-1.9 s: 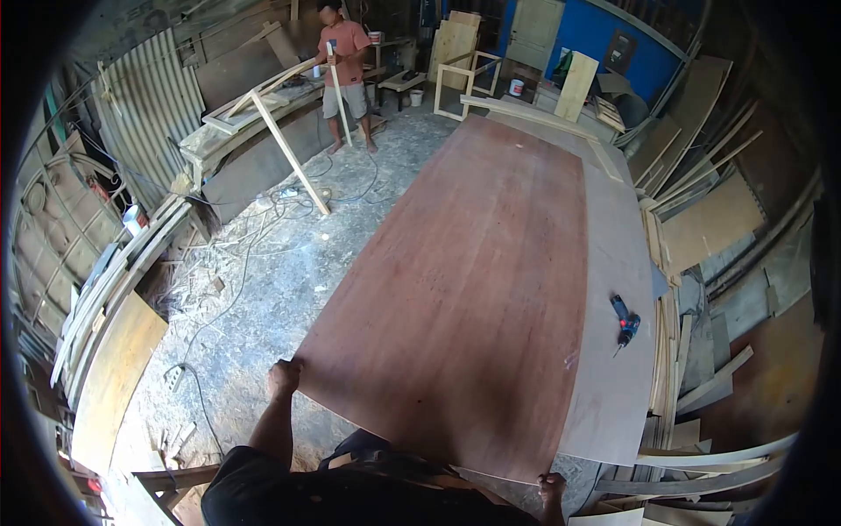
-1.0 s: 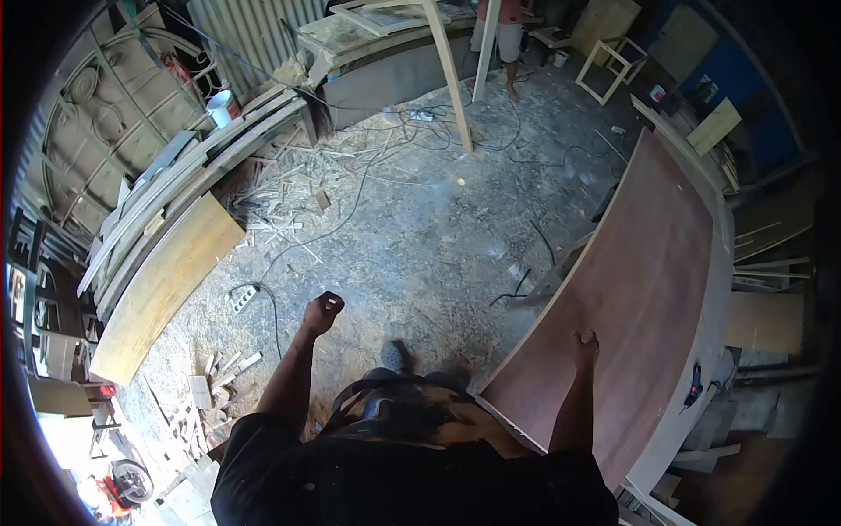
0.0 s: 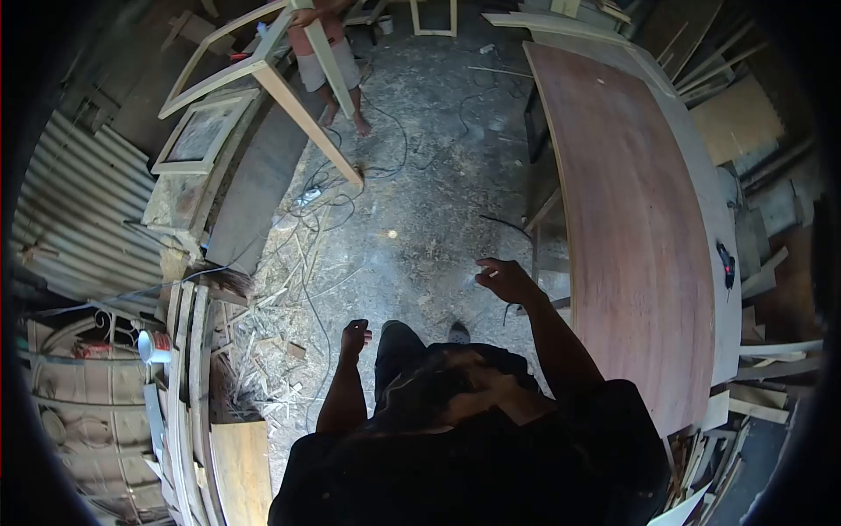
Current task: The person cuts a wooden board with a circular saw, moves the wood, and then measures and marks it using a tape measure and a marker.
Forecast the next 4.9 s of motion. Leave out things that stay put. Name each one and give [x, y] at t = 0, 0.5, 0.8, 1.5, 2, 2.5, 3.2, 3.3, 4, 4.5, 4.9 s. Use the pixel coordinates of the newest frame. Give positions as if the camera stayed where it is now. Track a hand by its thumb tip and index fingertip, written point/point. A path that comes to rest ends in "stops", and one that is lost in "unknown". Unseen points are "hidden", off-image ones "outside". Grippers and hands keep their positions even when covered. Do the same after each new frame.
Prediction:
left hand: [365, 322]/[367, 323] [329, 213]/[330, 216] [365, 141]/[367, 145] [412, 84]/[412, 88] [441, 20]/[441, 23] [430, 17]/[430, 20] outside outside outside outside outside
right hand: [481, 280]/[482, 265] [487, 249]/[487, 253] [501, 184]/[501, 189] [519, 48]/[522, 44] [525, 55]/[530, 56] outside [508, 11]/[507, 12] [513, 8]/[513, 9] outside outside outside

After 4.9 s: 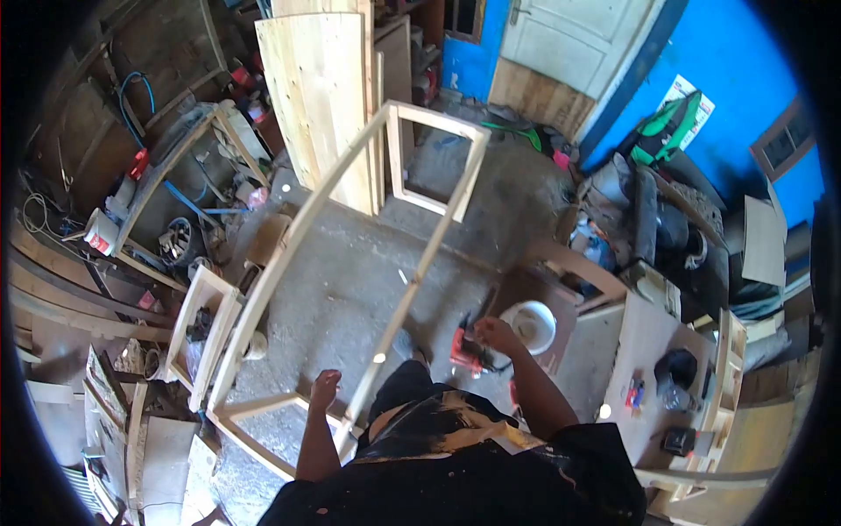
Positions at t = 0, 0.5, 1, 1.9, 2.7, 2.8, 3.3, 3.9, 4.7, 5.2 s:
black tape measure with yellow blade: hidden hidden hidden hidden [401, 98] [408, 125] [342, 157] [373, 485] outside outside
left hand: [337, 374]/[337, 373] [332, 286]/[335, 289] [400, 260]/[398, 262] [491, 327]/[494, 327] [456, 300]/[460, 307] [425, 305]/[427, 313] [313, 339]/[311, 340] [411, 507]/[409, 505] outside outside
right hand: [477, 334]/[477, 331] [486, 241]/[487, 242] [490, 139]/[491, 144] [343, 15]/[339, 16] [400, 94]/[396, 98] [405, 125]/[397, 129] [340, 165]/[333, 156] [370, 492]/[367, 488] outside outside

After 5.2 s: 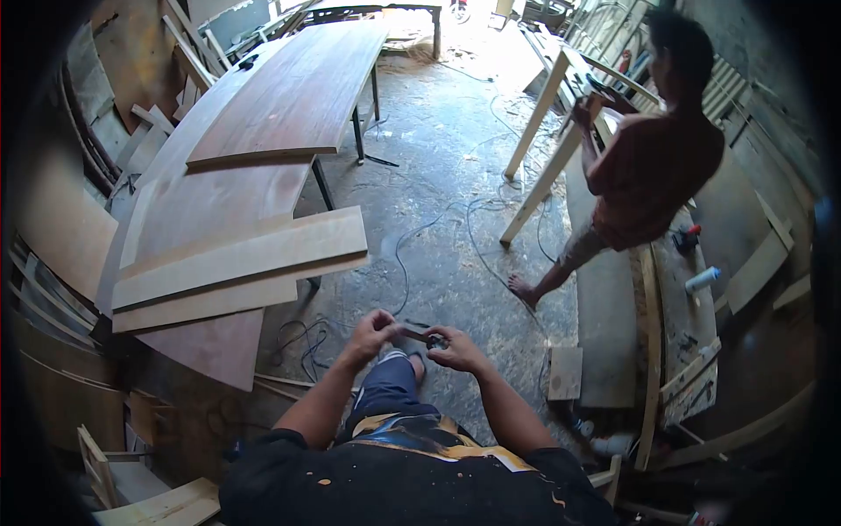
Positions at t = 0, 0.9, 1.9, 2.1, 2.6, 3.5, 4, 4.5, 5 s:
black tape measure with yellow blade: [438, 341] [447, 117] [351, 81] [357, 72] [378, 38] [394, 13] [395, 9] [393, 15] [394, 16]
left hand: [398, 325]/[393, 323] [336, 150]/[335, 153] [330, 152]/[331, 156] [329, 153]/[329, 160] [328, 68]/[325, 70] [367, 24]/[366, 25] [392, 10]/[391, 11] [404, 14]/[397, 14] [405, 15]/[397, 16]
right hand: [432, 353]/[430, 334] [446, 123]/[446, 126] [350, 78]/[350, 81] [357, 71]/[357, 74] [379, 39]/[378, 40] [393, 14]/[393, 14] stops

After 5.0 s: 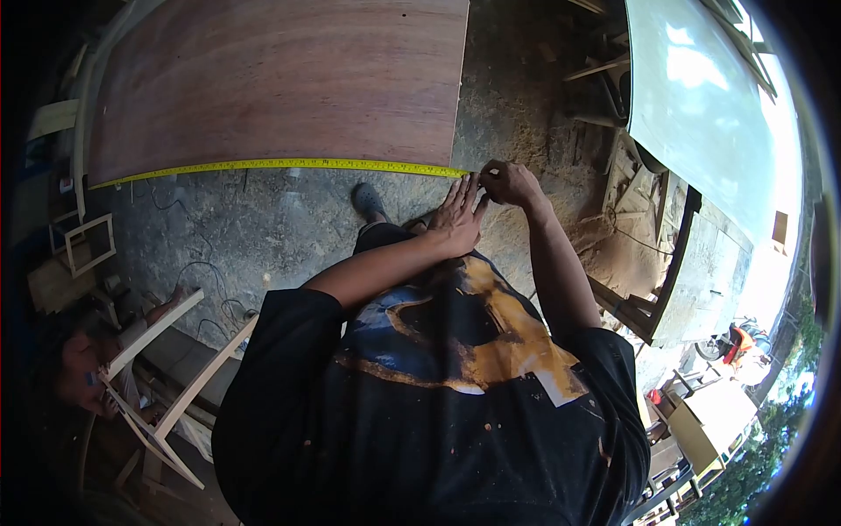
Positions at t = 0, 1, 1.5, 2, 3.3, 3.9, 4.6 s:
black tape measure with yellow blade: [490, 179] [459, 169] [465, 180] stops
white marker pen: hidden hidden hidden [561, 264] [450, 214] stops
left hand: [477, 230]/[484, 195] [405, 167]/[405, 163] stops
right hand: [483, 175]/[488, 175] [446, 165]/[464, 156] unknown

